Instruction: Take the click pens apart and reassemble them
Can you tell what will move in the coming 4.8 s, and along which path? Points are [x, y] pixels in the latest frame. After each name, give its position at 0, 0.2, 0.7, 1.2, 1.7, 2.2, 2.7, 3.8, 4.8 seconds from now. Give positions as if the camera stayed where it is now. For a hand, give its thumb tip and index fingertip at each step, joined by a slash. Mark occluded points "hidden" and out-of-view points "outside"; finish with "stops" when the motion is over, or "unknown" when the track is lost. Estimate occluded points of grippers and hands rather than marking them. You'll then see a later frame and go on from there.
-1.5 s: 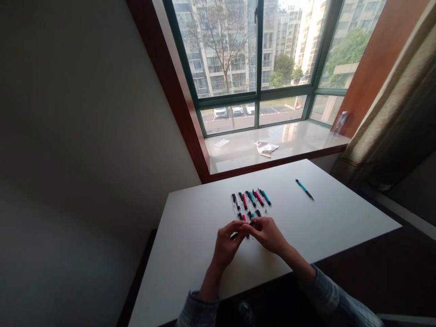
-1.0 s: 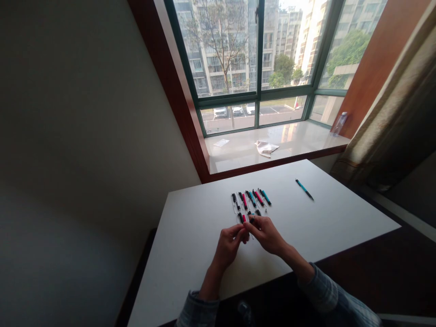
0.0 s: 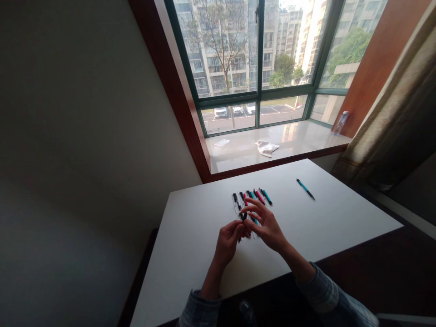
black pen grip section: [244, 216] [244, 216] [244, 217] [245, 218] [245, 216] [246, 211] [265, 186] [276, 218] [272, 214]
left hand: [245, 224]/[249, 229] [244, 224]/[249, 229] [244, 224]/[250, 228] [244, 224]/[250, 231] [245, 224]/[249, 230] [245, 223]/[250, 231] [245, 224]/[249, 226] [243, 223]/[246, 225] [251, 231]/[251, 232]
right hand: [245, 220]/[245, 200] [246, 220]/[243, 202] [246, 222]/[242, 208] [246, 223]/[242, 205] [246, 222]/[243, 207] [245, 217]/[245, 202] [265, 193]/[264, 180] [278, 225]/[270, 210] [249, 232]/[247, 226]

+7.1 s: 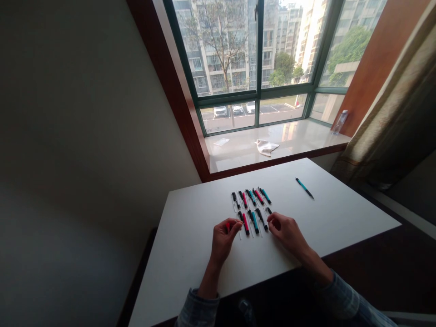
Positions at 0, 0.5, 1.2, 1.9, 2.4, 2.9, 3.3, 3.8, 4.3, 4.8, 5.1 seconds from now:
pink pen barrel: [230, 225] [231, 224] [230, 225] [233, 226] [237, 230] [237, 228] [237, 227] [238, 223] [237, 230] [245, 222] [248, 218]
left hand: [242, 223]/[242, 226] [241, 222]/[243, 225] [241, 222]/[243, 225] [242, 222]/[245, 225] [248, 228]/[252, 235] [247, 226]/[251, 229] [245, 225]/[249, 229] [238, 222]/[245, 226] [240, 224]/[238, 214] [238, 219]/[235, 217] [245, 225]/[243, 224]
right hand: [269, 223]/[268, 224] [271, 226]/[269, 227] [274, 233]/[269, 233] [270, 228]/[263, 223] [247, 234]/[241, 227] [258, 222]/[252, 214] [269, 217]/[262, 210] [257, 229]/[254, 227] [239, 248]/[240, 243] [254, 225]/[253, 224] [257, 212]/[255, 211]

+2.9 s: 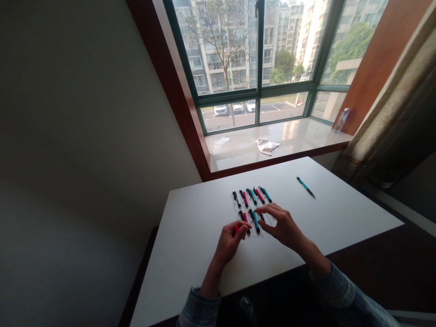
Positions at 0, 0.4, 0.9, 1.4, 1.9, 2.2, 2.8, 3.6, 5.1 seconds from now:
pink pen barrel: [238, 228] [238, 227] [239, 222] [238, 229] [246, 221] [249, 218] [273, 203] [275, 217] hidden
left hand: [248, 225]/[252, 228] [246, 225]/[250, 228] [239, 221]/[246, 225] [241, 223]/[239, 213] [239, 219]/[236, 216] [246, 224]/[244, 223] [246, 225]/[244, 224] [246, 224]/[244, 225] [247, 226]/[245, 220]
right hand: [259, 222]/[253, 213] [270, 217]/[263, 210] [258, 229]/[255, 226] [240, 247]/[241, 243] [256, 225]/[254, 223] [258, 211]/[256, 210] [280, 206]/[282, 208] [275, 224]/[275, 225] [262, 221]/[260, 221]

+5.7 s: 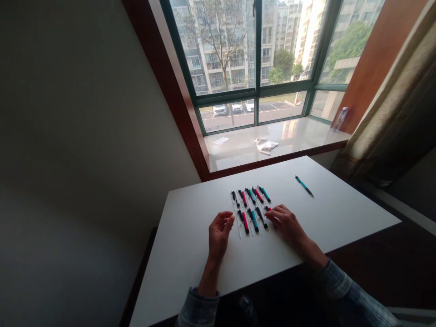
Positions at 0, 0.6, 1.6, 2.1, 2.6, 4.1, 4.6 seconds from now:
teal pen barrel: [302, 183] [302, 183] [302, 183] [302, 183] [302, 184] [237, 228] [238, 226]
black pen grip section: [309, 192] [309, 192] [309, 192] [309, 192] [310, 192] [245, 223] [247, 220]
silver pen tip cone: [313, 196] [313, 196] [313, 196] [313, 196] hidden hidden [251, 216]
left hand: [234, 217]/[233, 215] [233, 217]/[233, 216] [234, 217]/[234, 216] [234, 217]/[234, 216] [234, 217]/[234, 216] [246, 226]/[247, 223] [243, 223]/[246, 224]
right hand: [268, 216]/[263, 216] [268, 216]/[263, 215] [270, 214]/[267, 215] [272, 212]/[271, 213] [311, 196]/[314, 196] [249, 218]/[251, 221] [252, 215]/[251, 218]

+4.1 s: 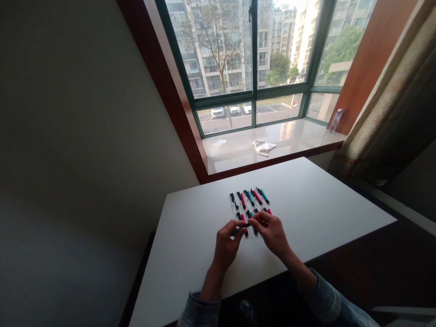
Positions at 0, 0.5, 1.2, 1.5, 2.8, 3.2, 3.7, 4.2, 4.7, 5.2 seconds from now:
black pen grip section: [245, 225] [246, 222] [243, 221] [243, 221] [240, 215] [246, 216] [244, 219] [240, 215] [236, 217] [234, 215]
silver pen tip cone: hidden [251, 219] [246, 217] [245, 216] [272, 201] [272, 203] stops
left hand: [246, 228]/[247, 225] [243, 225]/[246, 227] [241, 225]/[244, 226] [241, 224]/[244, 225] [240, 225]/[240, 218] [245, 228]/[241, 225] [246, 227]/[248, 227] [241, 224]/[243, 221] stops
right hand: [249, 220]/[251, 223] [251, 217]/[251, 220] [247, 218]/[247, 209] [245, 220]/[244, 208] [273, 204]/[269, 198] [258, 215]/[267, 220] [243, 216]/[253, 228] [241, 218]/[237, 203] [239, 217]/[234, 201] [236, 219]/[232, 200]

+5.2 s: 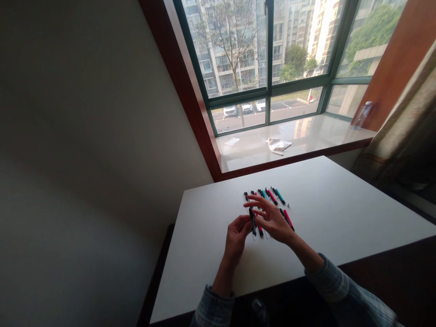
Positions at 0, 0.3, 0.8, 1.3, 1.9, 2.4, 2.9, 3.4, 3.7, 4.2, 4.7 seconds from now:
teal pen barrel: [253, 226] [253, 225] [253, 225] [252, 224] [252, 223] [251, 222] [244, 223] [244, 225] [244, 226] [238, 221] [241, 223]
black pen grip section: [251, 213] [251, 210] [260, 187] [298, 208] [293, 207] stops
thin pen ink refill: hidden hidden hidden hidden hidden [259, 213] [264, 202] [263, 230] [264, 233] [295, 216] [294, 216]
left hand: [254, 222]/[256, 217] [254, 222]/[256, 218] [253, 221]/[254, 219] [253, 220]/[253, 218] [254, 221]/[253, 218] [255, 221]/[252, 218] [254, 220]/[253, 216] [254, 223]/[256, 224] [256, 223]/[255, 227] [249, 217]/[248, 218] [253, 220]/[252, 222]
right hand: [252, 216]/[247, 198] [252, 213]/[249, 199] [260, 193]/[259, 182] [296, 211]/[291, 201] [296, 214]/[286, 198] [262, 217]/[260, 213] [265, 197]/[264, 199] [254, 227]/[256, 229] [256, 230]/[257, 231] [290, 216]/[289, 212] [291, 213]/[292, 215]

